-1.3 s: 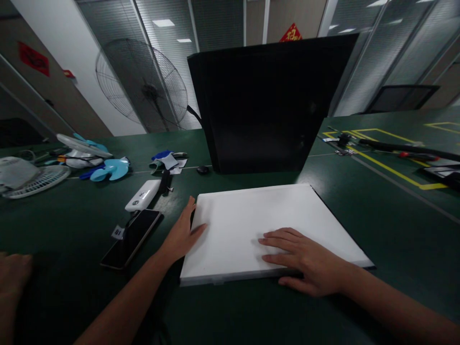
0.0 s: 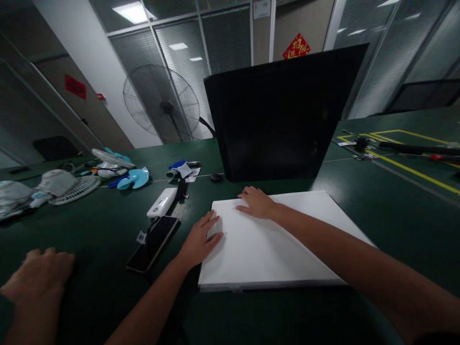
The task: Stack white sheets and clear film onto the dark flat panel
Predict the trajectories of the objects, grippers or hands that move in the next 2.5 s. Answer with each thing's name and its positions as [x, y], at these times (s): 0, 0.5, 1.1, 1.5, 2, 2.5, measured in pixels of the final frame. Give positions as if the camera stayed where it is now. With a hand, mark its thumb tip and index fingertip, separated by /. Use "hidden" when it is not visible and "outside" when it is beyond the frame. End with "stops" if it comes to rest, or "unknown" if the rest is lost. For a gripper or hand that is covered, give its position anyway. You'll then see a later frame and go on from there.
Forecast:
dark flat panel: hidden hidden hidden hidden [291, 281] [293, 260]
opaque white sheet: [277, 241] [277, 241] [277, 241] [277, 241] [285, 236] [280, 223]
clear plastic film: [277, 241] [277, 241] [277, 241] [277, 241] [285, 236] [280, 223]
left hand: [222, 234]/[221, 218] [220, 229]/[220, 217] [217, 229]/[220, 217] [219, 230]/[221, 217] [206, 228]/[218, 216] [213, 223]/[218, 213]
right hand: [237, 209]/[239, 198] [236, 208]/[236, 201] [294, 280]/[273, 232] [308, 292]/[289, 267] [333, 305]/[316, 295] [331, 273]/[316, 267]

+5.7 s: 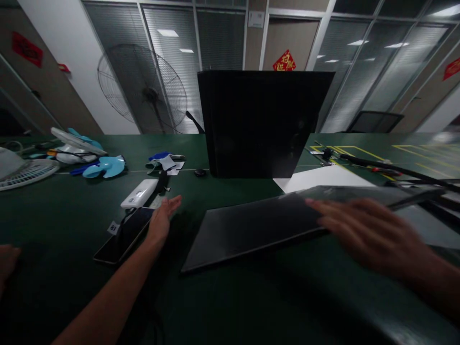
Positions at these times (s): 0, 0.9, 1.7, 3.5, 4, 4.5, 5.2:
grey frosted sheet: hidden hidden [325, 194] [252, 235] stops
left hand: [169, 197]/[182, 199] [200, 225]/[199, 207] [199, 216]/[201, 207] [201, 219]/[197, 209] [198, 217]/[196, 206] [198, 220]/[198, 208] [198, 221]/[199, 209]

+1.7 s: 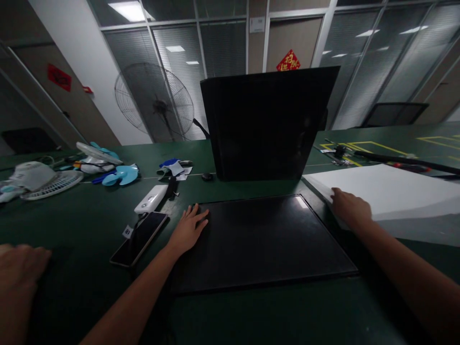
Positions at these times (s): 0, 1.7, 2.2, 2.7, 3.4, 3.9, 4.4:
grey frosted sheet: [338, 194] [260, 238] stops

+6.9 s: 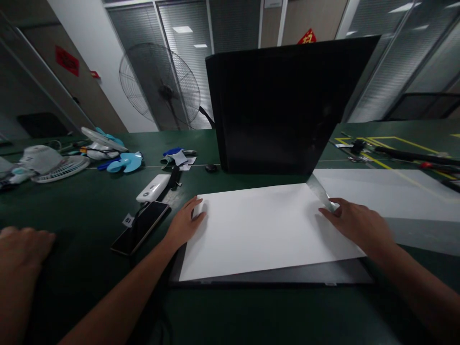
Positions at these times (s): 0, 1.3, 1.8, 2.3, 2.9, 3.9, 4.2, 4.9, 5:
opaque white sheet: [266, 228] [262, 238] stops
translucent plastic film: [395, 196] [415, 213] [367, 250] [312, 240] [273, 237] [261, 238] [261, 238] hidden hidden
clear plastic film: [424, 235] [424, 235] [424, 235] [424, 235] [424, 235] [424, 235] [440, 219] [333, 237] [331, 235]
right hand: [322, 209]/[331, 201] [346, 201]/[354, 201] [285, 252]/[272, 235] [280, 255]/[271, 225] [284, 245]/[277, 233] [351, 223]/[351, 200] [356, 206]/[369, 200] [303, 221]/[303, 210] [309, 217]/[313, 217]

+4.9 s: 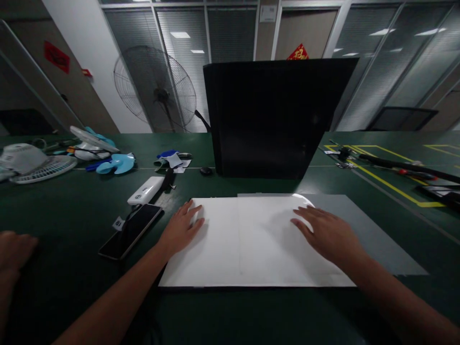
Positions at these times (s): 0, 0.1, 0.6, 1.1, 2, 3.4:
opaque white sheet: [255, 240] [255, 240] [255, 240] [255, 240] [255, 240] [258, 223]
clear plastic film: [320, 237] [317, 236] [267, 241] [258, 241] [254, 240] [258, 223]
left hand: [202, 219]/[201, 208] [202, 219]/[201, 207] [205, 222]/[199, 206] [192, 223]/[200, 205] [200, 222]/[197, 205] [188, 219]/[195, 204]
right hand: [293, 223]/[293, 212] [300, 219]/[303, 219] [271, 255]/[262, 232] [311, 213]/[319, 215] [285, 283]/[266, 232] [321, 279]/[292, 264]

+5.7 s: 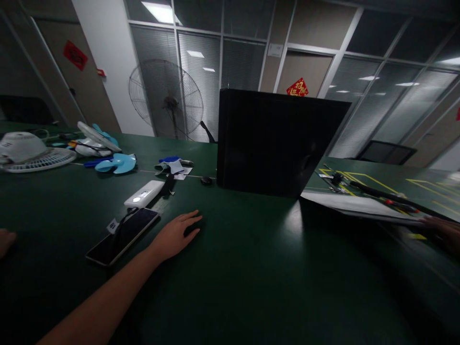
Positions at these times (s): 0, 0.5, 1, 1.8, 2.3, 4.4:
dark flat panel: hidden hidden [311, 270] [252, 244] stops
opaque white sheet: hidden [359, 215] [359, 215] [359, 215] [359, 215] [338, 232]
grey frosted sheet: hidden hidden hidden hidden [348, 211] [250, 243]
left hand: [197, 229]/[202, 217] [199, 231]/[203, 219] [197, 222]/[200, 215] [211, 244]/[205, 218] [212, 246]/[207, 218] [198, 225]/[201, 216]

